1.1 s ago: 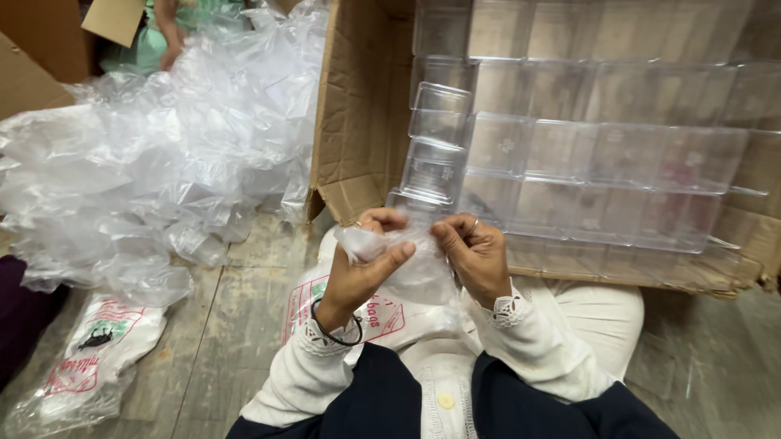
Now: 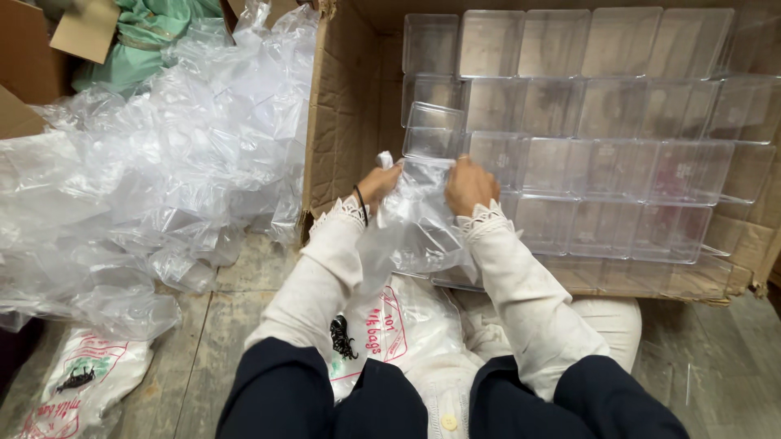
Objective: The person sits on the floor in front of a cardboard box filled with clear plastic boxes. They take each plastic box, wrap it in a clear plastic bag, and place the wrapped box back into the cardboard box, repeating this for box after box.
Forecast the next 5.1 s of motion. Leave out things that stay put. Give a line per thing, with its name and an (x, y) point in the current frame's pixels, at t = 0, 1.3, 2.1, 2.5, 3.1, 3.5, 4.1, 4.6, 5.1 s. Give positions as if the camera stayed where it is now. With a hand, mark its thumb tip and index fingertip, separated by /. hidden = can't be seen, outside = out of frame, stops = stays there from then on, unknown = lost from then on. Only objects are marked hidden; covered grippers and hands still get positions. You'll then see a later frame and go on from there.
clear plastic bag: (421, 219) (261, 289) (249, 264) stops
clear plastic box: (433, 134) (259, 294) (247, 259) stops
clear plastic bag: hidden hidden (342, 278) (405, 293) (422, 323) (416, 332) (391, 308) (391, 293) (362, 346)
clear plastic box: (411, 236) (411, 236) (411, 236) (411, 236) (411, 236) (411, 236) (411, 236) (387, 252) (347, 367)
bunch of clear plastic bags: (384, 171) (275, 362) (281, 276) (346, 266) (376, 288) (392, 282) (323, 258) (325, 248) (314, 404)
left hand: (406, 155)/(402, 178) (252, 297)/(269, 302) (290, 253)/(310, 242) (390, 264)/(388, 258) (411, 280)/(408, 292) (413, 279)/(417, 296) (345, 277)/(353, 275) (343, 266)/(343, 256) (331, 334)/(342, 325)
right hand: (453, 168)/(461, 164) (366, 306)/(370, 301) (344, 288)/(343, 271) (424, 258)/(417, 256) (435, 288)/(434, 290) (445, 265)/(442, 277) (446, 271)/(444, 257) (432, 242)/(430, 251) (373, 278)/(372, 283)

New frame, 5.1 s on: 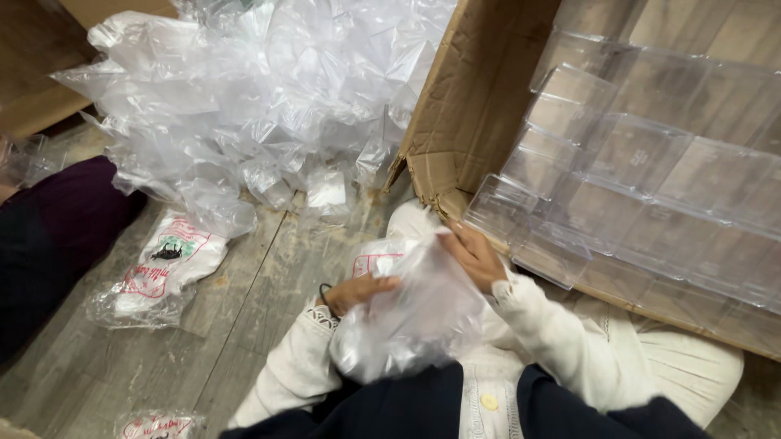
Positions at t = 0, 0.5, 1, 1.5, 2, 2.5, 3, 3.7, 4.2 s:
clear plastic bag: (411, 305) (326, 186) (336, 180) (336, 180) (336, 180) (336, 180) (336, 180) hidden hidden
clear plastic box: (397, 320) (328, 184) (337, 174) (337, 174) (337, 174) (337, 174) (337, 174) hidden hidden
clear plastic bag: hidden hidden (425, 235) (509, 302) (497, 299) (582, 182) (402, 287) (321, 155) (345, 166)
clear plastic box: (569, 102) (569, 102) (569, 102) (569, 102) (569, 102) (564, 107) (401, 290) (321, 155) (346, 162)
bunch of clear plastic bags: (354, 341) (342, 249) (387, 226) (453, 242) (435, 210) (530, 116) (359, 313) (350, 232) (428, 204)
left hand: (384, 284)/(395, 279) (325, 185)/(325, 193) (419, 212)/(415, 188) (489, 258)/(485, 250) (462, 241)/(469, 242) (554, 143)/(554, 136) (370, 258)/(382, 258) (332, 159)/(313, 165) (472, 204)/(475, 197)
right hand: (443, 243)/(440, 248) (417, 276)/(418, 272) (433, 235)/(434, 216) (523, 258)/(517, 260) (581, 274)/(576, 261) (660, 129)/(652, 144) (440, 247)/(439, 259) (445, 255)/(449, 251) (489, 219)/(488, 210)

